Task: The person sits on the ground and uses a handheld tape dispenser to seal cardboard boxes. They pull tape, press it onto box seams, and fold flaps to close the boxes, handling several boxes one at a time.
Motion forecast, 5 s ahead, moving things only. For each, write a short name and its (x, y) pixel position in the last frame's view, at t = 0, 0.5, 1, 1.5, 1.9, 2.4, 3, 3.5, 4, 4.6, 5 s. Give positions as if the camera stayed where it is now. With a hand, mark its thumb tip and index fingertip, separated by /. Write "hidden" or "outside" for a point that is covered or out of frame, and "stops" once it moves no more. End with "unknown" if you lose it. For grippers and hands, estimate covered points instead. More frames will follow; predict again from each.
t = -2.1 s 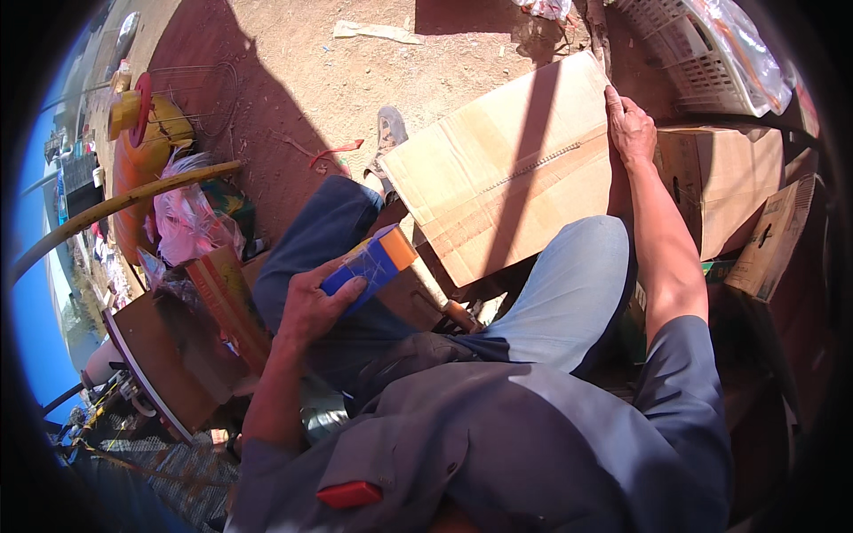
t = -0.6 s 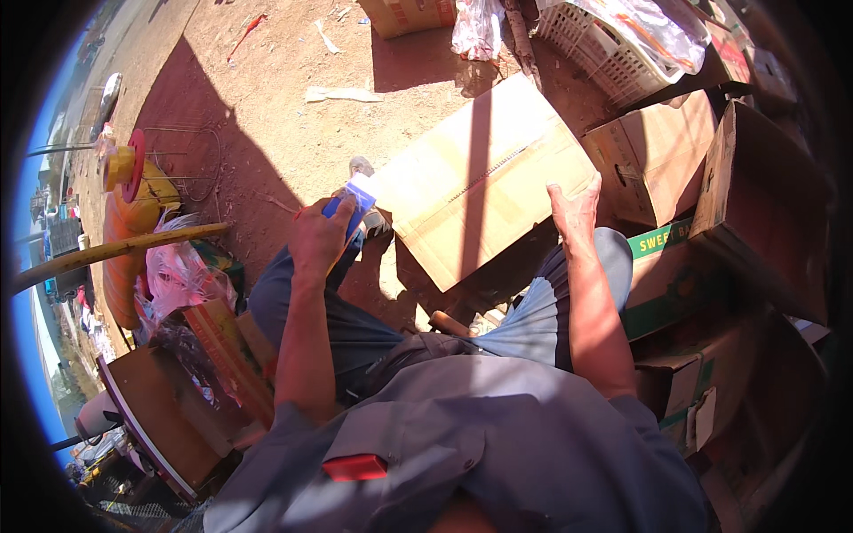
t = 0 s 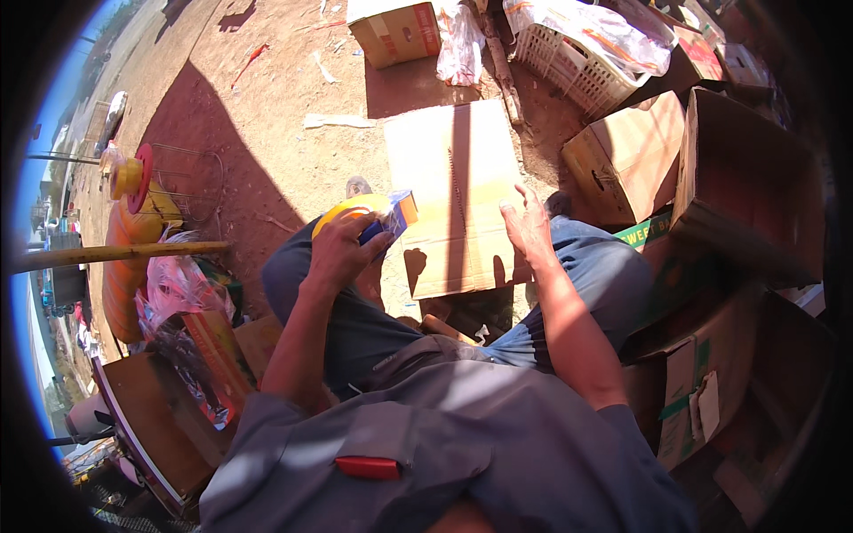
blue and orange tape dispenser with yellow roll: (373, 221) (422, 200) (345, 200) (383, 195) (424, 255) (356, 261) (380, 252) outside (453, 182) (433, 188) (437, 193)
plain-bottomed cardboard box with dark blue side: (456, 197) (456, 178) (457, 207) (459, 192) (459, 192) (459, 192) (446, 165) hidden outside stops
folded flatbread: (704, 406) (704, 406) (704, 406) (704, 406) (704, 406) (704, 406) (704, 406) (704, 406) (704, 406) (709, 396) (716, 500)
left hand: (388, 240)/(377, 220) (401, 211)/(395, 200) (383, 194)/(376, 198) (369, 220)/(361, 193) (404, 277)/(406, 246) (351, 267)/(345, 258) (391, 245)/(390, 241) outside (441, 168)/(446, 162) (432, 173)/(430, 166) (436, 178)/(436, 170)
right hand: (503, 201)/(517, 182) (481, 171)/(476, 167) (505, 150)/(523, 133) (440, 144)/(430, 149) (471, 214)/(461, 221) (560, 195)/(562, 198) (523, 185)/(516, 190) outside (686, 428)/(717, 409) (699, 407)/(715, 393) (698, 484)/(729, 473)

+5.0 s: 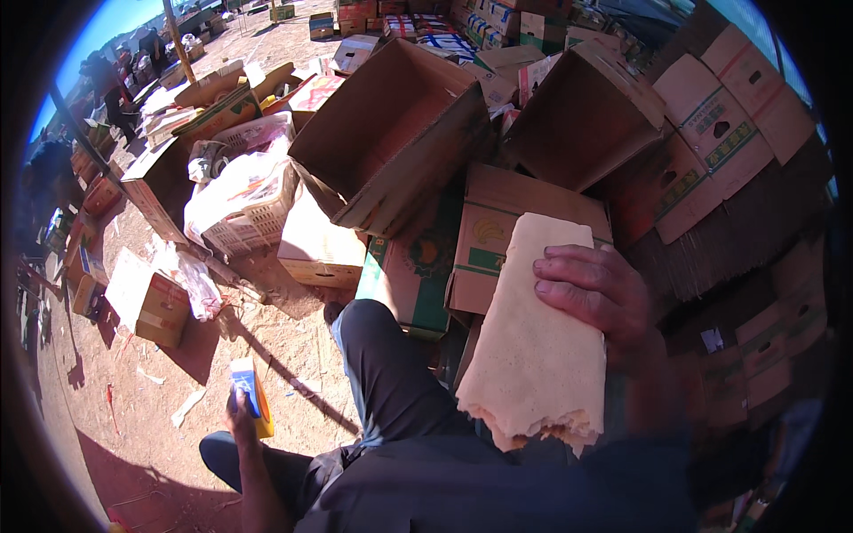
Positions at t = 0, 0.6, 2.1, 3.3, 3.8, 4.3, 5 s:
folded flatbread: (540, 333) (493, 427) (481, 325) (515, 301) (545, 316) (555, 338) (516, 340)
right hand: (550, 333)/(546, 291) (531, 455)/(486, 475) (507, 353)/(480, 353) (527, 303)/(516, 255) (537, 322)/(541, 288) (567, 369)/(567, 354) (538, 336)/(521, 294)

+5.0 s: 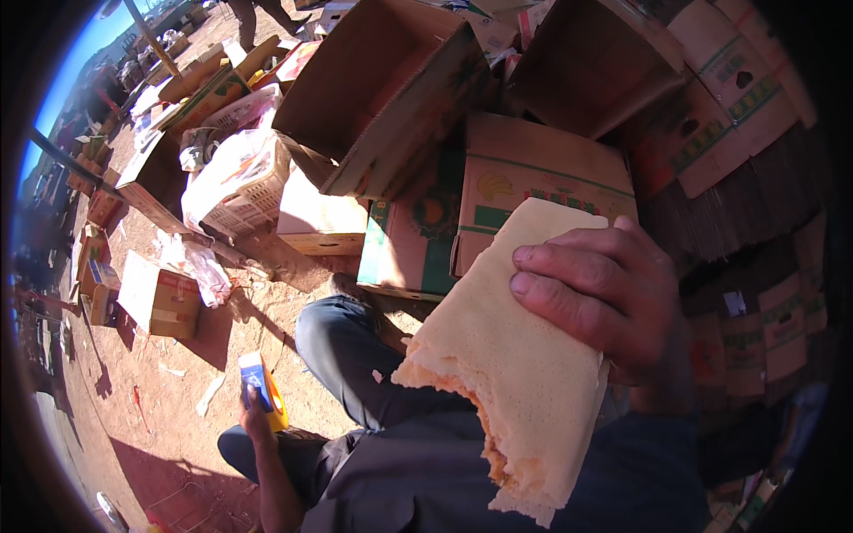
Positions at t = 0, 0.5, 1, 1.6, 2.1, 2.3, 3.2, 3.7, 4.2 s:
folded flatbread: (513, 353) (541, 404) (553, 394) (556, 230) (593, 214) stops
cigarette: hidden hidden hidden hidden hidden hidden (603, 279) (583, 271) (586, 297)
right hand: (548, 332)/(524, 284) (555, 394)/(530, 393) (547, 442)/(541, 446) (582, 256)/(570, 210) (602, 236)/(592, 204) (600, 244)/(591, 207) (599, 276)/(597, 263) (587, 293)/(594, 267) (578, 302)/(583, 291)

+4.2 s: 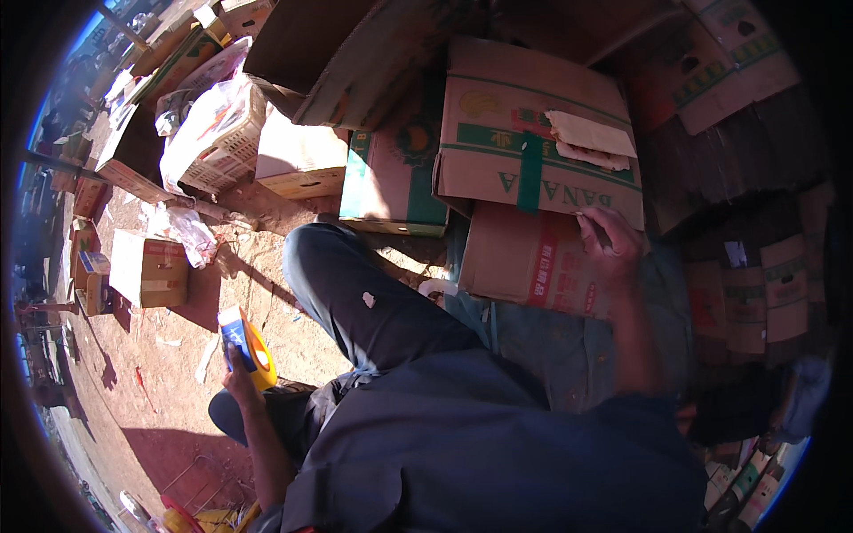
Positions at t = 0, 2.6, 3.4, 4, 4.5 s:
blue and orange tape dispenser with yellow roll: (245, 348) (227, 393) (205, 496) (172, 483) (136, 455)
flattened banana carton with red print: hidden hidden (231, 414) (211, 426) (202, 416)
left hand: (229, 347)/(235, 343) (218, 407)/(213, 389) (210, 530)/(200, 510) (170, 504)/(167, 490) (123, 470)/(126, 453)

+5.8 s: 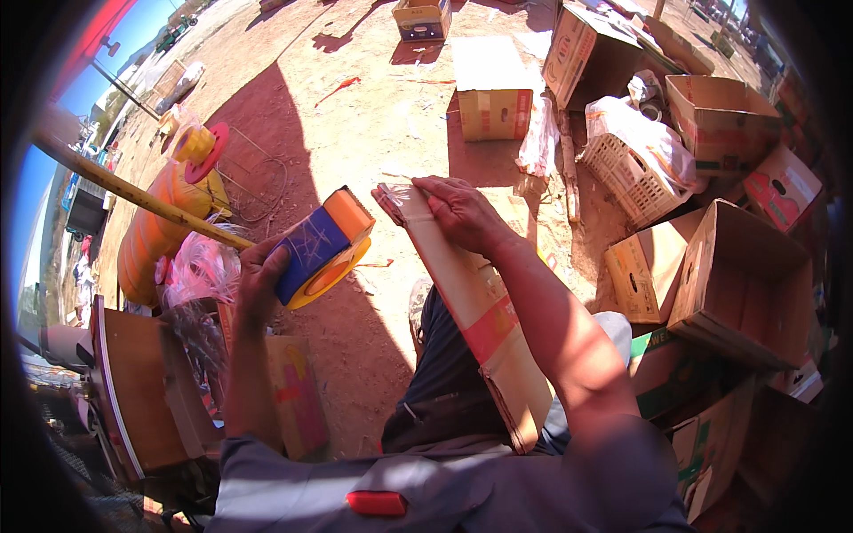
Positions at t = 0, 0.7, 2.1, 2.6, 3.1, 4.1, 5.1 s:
blue and orange tape dispenser with yellow roll: (323, 248) (369, 271) (422, 23) (432, 135) (338, 195) (346, 242) outside
flattened banana carton with red print: (473, 313) (499, 291) (477, 283) (497, 291) (497, 291) (479, 289) (721, 200)
left hand: (281, 248)/(300, 236) (327, 275)/(346, 261) outside (438, 76)/(423, 75) (312, 160)/(324, 163) (322, 223)/(334, 224) outside
right hand: (431, 197)/(417, 180) (563, 363)/(552, 320) (523, 380)/(516, 341) (624, 153)/(551, 148) (511, 152)/(469, 163) (461, 213)/(467, 197) (764, 299)/(767, 272)

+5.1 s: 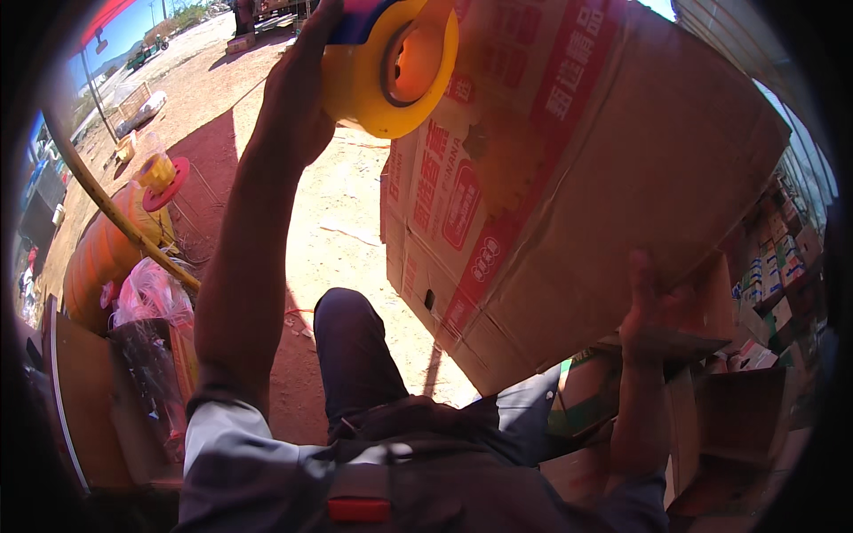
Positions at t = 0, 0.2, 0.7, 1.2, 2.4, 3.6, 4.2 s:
blue and orange tape dispenser with yellow roll: (389, 60) (552, 50) (438, 333) (455, 348) (585, 82) (452, 372) hidden
flattened banana carton with red print: (566, 187) (615, 230) (650, 357) (615, 378) (605, 282) (618, 356) (582, 265)
left hand: (329, 9)/(367, 12) outside (429, 329)/(439, 322) (441, 339)/(439, 351) (616, 34)/(579, 57) (466, 364)/(473, 364) (415, 302)/(428, 302)
right hand: (639, 258)/(642, 244) (781, 269)/(784, 253) (766, 392)/(761, 385) (674, 428)/(695, 407) (705, 369)/(709, 353) (705, 426)/(696, 412) (725, 319)/(715, 303)

